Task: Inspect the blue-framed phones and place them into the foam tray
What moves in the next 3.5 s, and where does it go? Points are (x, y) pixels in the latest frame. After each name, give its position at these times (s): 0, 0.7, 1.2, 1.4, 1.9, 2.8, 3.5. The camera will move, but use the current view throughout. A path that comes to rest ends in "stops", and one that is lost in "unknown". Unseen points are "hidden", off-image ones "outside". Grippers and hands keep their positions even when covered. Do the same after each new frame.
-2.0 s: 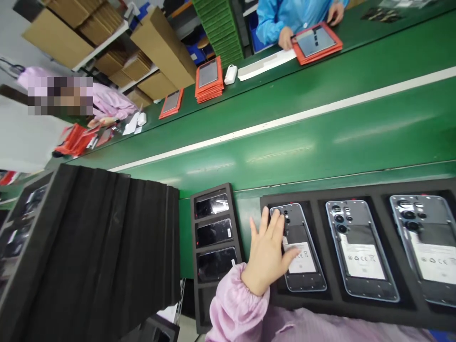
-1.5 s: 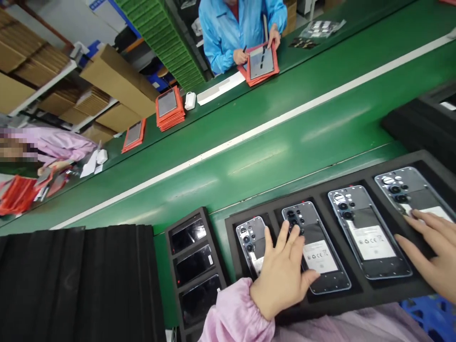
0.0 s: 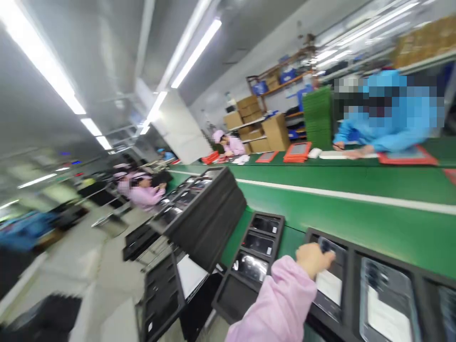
blue-framed phone: (330, 277) (354, 290) (377, 303) (378, 294) (401, 291) (387, 293) (380, 292)
blue-framed phone: (388, 304) (390, 309) (391, 312) (372, 296) (403, 296) (377, 301) (374, 303)
blue-framed phone: (449, 314) outside outside (389, 300) (405, 315) (397, 307) (389, 306)
blue-framed phone: hidden hidden outside (394, 310) (407, 320) (407, 307) (395, 303)

